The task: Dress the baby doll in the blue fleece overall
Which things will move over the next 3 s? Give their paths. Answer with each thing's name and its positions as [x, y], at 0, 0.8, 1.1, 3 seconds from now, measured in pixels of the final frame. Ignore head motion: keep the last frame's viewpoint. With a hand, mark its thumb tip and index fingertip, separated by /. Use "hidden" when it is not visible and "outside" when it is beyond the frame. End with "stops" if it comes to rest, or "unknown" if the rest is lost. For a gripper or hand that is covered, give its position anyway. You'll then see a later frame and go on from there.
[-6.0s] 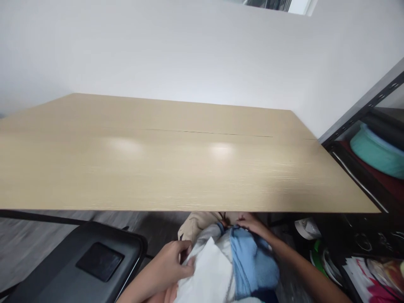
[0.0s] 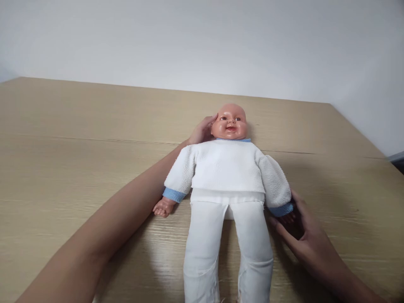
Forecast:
left hand: [218, 112]/[232, 119] [222, 115]/[234, 122] [213, 119]/[222, 122] unknown

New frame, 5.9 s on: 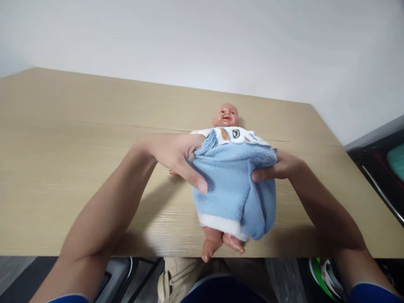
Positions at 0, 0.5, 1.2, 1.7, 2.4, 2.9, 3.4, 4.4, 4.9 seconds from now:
blue fleece overall: [235, 181] [236, 175] [226, 219] [223, 196] [225, 217] [222, 211] [220, 212] [222, 187] [231, 192]
right hand: [247, 184]/[230, 170] [254, 190]/[235, 173] [234, 234]/[229, 223] [225, 202]/[220, 180] [231, 222]/[238, 215] [223, 218]/[225, 204] [222, 222]/[222, 202] [227, 195]/[223, 171] [244, 183]/[240, 167]

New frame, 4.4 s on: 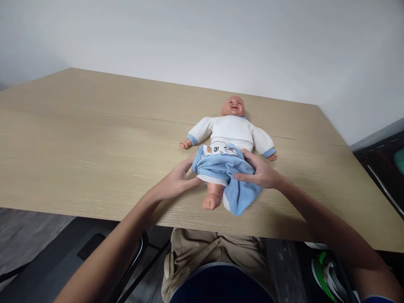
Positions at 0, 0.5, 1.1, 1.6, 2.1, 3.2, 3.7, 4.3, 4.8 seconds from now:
blue fleece overall: [227, 171] [236, 176] [238, 182] [241, 181] [238, 180] [241, 171] [241, 167] [242, 168] [245, 177]
left hand: [210, 177]/[212, 158] [216, 161]/[213, 155] [248, 173]/[239, 162] [240, 182]/[240, 173] [244, 180]/[251, 173] [244, 177]/[247, 176] [236, 177]/[241, 171] [236, 179]/[242, 173] [244, 181]/[249, 175]
right hand: [231, 176]/[228, 158] [247, 168]/[244, 157] [252, 174]/[254, 165] [258, 164]/[252, 161] unknown

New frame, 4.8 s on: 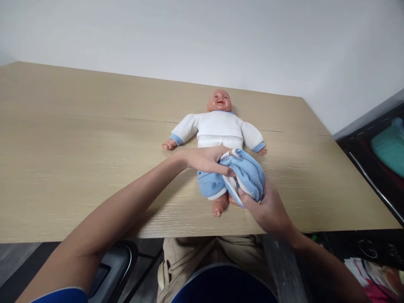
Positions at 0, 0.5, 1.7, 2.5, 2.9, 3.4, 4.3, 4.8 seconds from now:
blue fleece overall: [235, 175] [233, 195] [232, 191] [233, 181] [231, 180] [224, 167] [218, 158] [218, 161]
left hand: [234, 180]/[240, 173] [227, 191]/[236, 177] [232, 195]/[235, 172] [225, 192]/[235, 171] [229, 191]/[223, 177] [213, 159]/[205, 153] [205, 131]/[198, 137] [197, 151]/[196, 147]
right hand: [236, 191]/[235, 184] [232, 207]/[238, 191] [240, 203]/[241, 192] [243, 196]/[252, 177] [245, 192]/[247, 182] [242, 145]/[243, 150] [239, 132]/[242, 140] [241, 148]/[238, 146]

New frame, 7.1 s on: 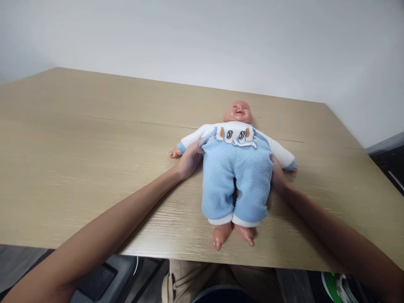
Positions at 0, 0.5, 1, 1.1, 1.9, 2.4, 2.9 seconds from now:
right hand: [257, 153]/[256, 153] [261, 149]/[259, 149] [262, 151]/[253, 152] [264, 146]/[255, 148] [260, 146]/[260, 153] [229, 120]/[233, 123] unknown

